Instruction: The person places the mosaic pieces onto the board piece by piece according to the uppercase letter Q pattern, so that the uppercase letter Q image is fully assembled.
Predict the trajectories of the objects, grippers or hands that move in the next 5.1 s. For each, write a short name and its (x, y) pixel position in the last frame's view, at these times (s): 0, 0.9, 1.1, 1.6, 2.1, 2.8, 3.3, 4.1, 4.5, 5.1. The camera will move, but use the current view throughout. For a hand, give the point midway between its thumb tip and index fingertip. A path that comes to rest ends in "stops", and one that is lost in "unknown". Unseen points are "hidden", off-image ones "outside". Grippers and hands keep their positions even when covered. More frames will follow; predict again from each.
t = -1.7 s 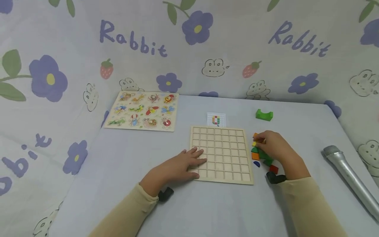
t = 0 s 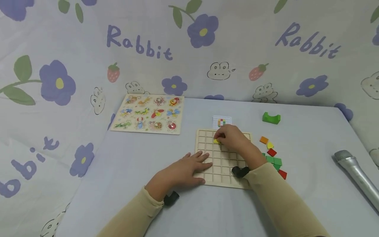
red square tile: (272, 152) (271, 153) (271, 150) (226, 139) stops
yellow quarter-circle tile: (270, 145) (270, 145) (270, 145) (270, 145) (270, 145) (273, 146) (273, 149) (243, 138) (231, 141) (232, 141)
right hand: (218, 137) (267, 151) (266, 148) (228, 136) (225, 137) (269, 145) (269, 146) (245, 136) (233, 138) (239, 137)

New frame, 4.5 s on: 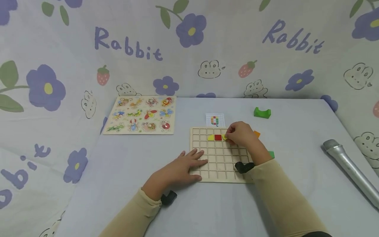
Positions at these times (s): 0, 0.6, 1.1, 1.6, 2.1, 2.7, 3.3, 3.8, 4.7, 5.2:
green square tile: (263, 154) (263, 154) (263, 154) (263, 154) (263, 153) (241, 139) (227, 144) stops
green square tile: (271, 155) (271, 155) (271, 155) (271, 155) (271, 155) (271, 155) (271, 155) (271, 156) (243, 146) (227, 150)
right hand: (226, 135) (232, 133) (263, 142) (256, 133) (259, 145) (242, 138) (226, 140) (263, 148) (244, 143) (229, 147)

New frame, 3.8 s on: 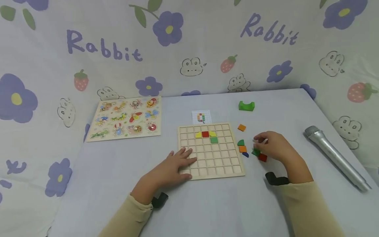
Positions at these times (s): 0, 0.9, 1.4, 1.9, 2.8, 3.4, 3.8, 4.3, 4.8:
green square tile: (257, 148) (229, 141) (215, 146) stops
orange square tile: (242, 128) (242, 128) (242, 128) (241, 128) (198, 138) stops
orange square tile: (243, 149) (243, 149) (243, 149) (243, 149) (243, 149) (243, 149) (243, 149) (242, 150) (203, 142)
right hand: (250, 141) (231, 138) (216, 143) (240, 125) (202, 135) (202, 137) (239, 141) (241, 147) (207, 139)

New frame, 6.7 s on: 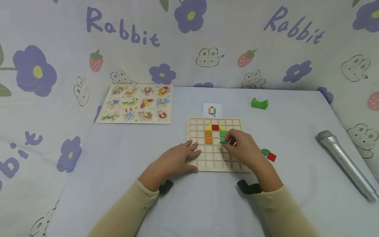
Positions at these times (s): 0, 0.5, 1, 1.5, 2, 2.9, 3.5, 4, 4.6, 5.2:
green quarter-circle tile: (226, 142) (209, 149) stops
red square tile: (271, 157) (271, 157) (271, 157) (271, 157) (272, 156) (218, 146) stops
green quarter-circle tile: (265, 152) (265, 152) (265, 152) (265, 152) (265, 152) (265, 152) (265, 152) (265, 150) (231, 145) (227, 148)
right hand: (226, 141) (210, 148) (210, 147) (215, 143) (268, 152) (219, 143) (221, 141) (261, 148) (234, 144) (230, 144)

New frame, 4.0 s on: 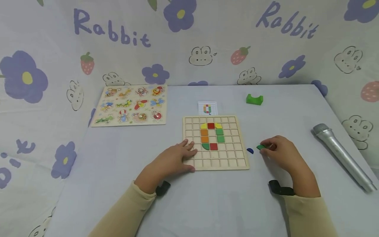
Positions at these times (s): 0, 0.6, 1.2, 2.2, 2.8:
green quarter-circle tile: (261, 147) (227, 144) (223, 146) stops
blue semicircle tile: (250, 151) hidden hidden (250, 150) (228, 151)
right hand: (258, 145) (230, 142) (226, 142) (248, 149) (228, 151)

